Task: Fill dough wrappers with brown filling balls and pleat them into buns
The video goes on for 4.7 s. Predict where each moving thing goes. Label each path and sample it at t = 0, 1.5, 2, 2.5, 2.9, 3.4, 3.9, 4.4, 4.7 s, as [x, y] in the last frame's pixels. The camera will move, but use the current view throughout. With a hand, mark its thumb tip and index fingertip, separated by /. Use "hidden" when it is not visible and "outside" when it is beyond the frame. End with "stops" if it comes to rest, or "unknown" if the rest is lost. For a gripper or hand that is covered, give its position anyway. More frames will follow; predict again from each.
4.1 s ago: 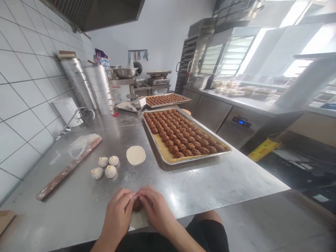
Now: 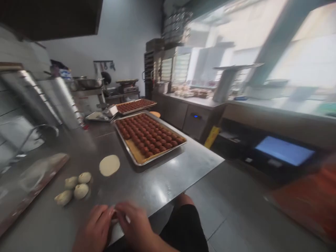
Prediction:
pleated dough bun with brown filling: [114, 216] [115, 223] [114, 219] [115, 218] [116, 218] [116, 217] [119, 221] [120, 226] [121, 224]
right hand: [116, 214]/[111, 213] [118, 212]/[117, 210] [119, 207]/[116, 213] [119, 210]/[113, 212] [119, 208]/[114, 212] [120, 203]/[116, 209] [119, 200]/[112, 216] [117, 204]/[113, 217] [118, 201]/[113, 218]

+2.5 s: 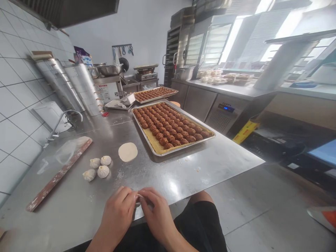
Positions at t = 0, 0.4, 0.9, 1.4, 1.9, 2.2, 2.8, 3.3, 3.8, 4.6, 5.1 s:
pleated dough bun with brown filling: [138, 204] [139, 204] [139, 204] [143, 207] [144, 211] [144, 209] [142, 210] [139, 210] [141, 214] [138, 207] [87, 187]
left hand: [134, 198]/[138, 195] [135, 198]/[141, 191] [135, 197]/[141, 195] [137, 207]/[143, 202] [135, 213]/[145, 204] [134, 215]/[145, 205] [130, 219]/[141, 213] [131, 227]/[142, 217] [131, 226]/[141, 216] [136, 218]/[131, 194] [85, 189]/[79, 183]
right hand: [141, 196]/[136, 196] [141, 195]/[137, 197] [144, 191]/[139, 195] [143, 188]/[135, 200] [141, 191]/[137, 202] [142, 189]/[136, 202] [140, 191]/[136, 208] [140, 190]/[134, 214] [138, 194]/[137, 215] [135, 187]/[124, 200] [127, 153]/[130, 147]

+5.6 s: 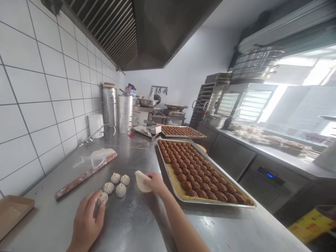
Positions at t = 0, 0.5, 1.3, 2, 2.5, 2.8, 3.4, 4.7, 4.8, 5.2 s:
round white dough wrapper: [143, 181] [141, 235] [146, 234] [142, 234] [144, 237] [145, 238] [146, 241] [150, 243] [150, 244] [152, 242]
left hand: [104, 203]/[102, 193] [135, 214]/[137, 212] [143, 226]/[142, 222] [147, 229]/[149, 228] [148, 230]/[148, 236] [146, 224]/[146, 223] [149, 224]/[146, 223] [148, 223]/[146, 221] [150, 225]/[147, 223] [150, 222]/[148, 223]
right hand: [145, 183]/[146, 182] [147, 223]/[142, 227] [156, 229]/[150, 221] [149, 235]/[145, 228] [154, 227]/[148, 231] [155, 225]/[149, 229] [154, 221]/[150, 227] [162, 224]/[156, 226] [161, 224]/[155, 226] [163, 224]/[158, 228]

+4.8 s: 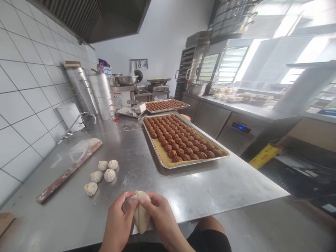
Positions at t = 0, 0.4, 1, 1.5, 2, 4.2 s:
round white dough wrapper: [141, 211] [142, 209] [139, 210] [137, 207] [139, 209] [128, 206]
left hand: [136, 198]/[135, 196] [135, 196]/[136, 195] [137, 199]/[137, 199] [135, 198]/[134, 194] [135, 197]/[135, 196] [120, 199]/[121, 195]
right hand: [144, 196]/[141, 197] [146, 195]/[144, 198] [142, 200]/[138, 201] [145, 197]/[142, 201] [140, 194]/[135, 197] [134, 191]/[128, 197]

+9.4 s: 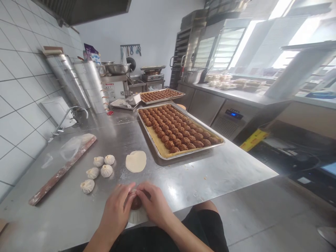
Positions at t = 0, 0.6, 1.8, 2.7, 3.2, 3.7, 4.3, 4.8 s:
left hand: [132, 195]/[136, 189] [132, 196]/[136, 196] [133, 197]/[137, 199] [136, 198]/[141, 191] [134, 199]/[139, 194] [133, 199]/[138, 197] [133, 199]/[138, 197] [133, 197]/[136, 200]
right hand: [139, 190]/[137, 196] [141, 192]/[138, 194] [141, 202]/[138, 197] [143, 196]/[137, 200] [141, 199]/[136, 198] [141, 200]/[136, 197] [142, 196]/[137, 202] [143, 196]/[142, 203]

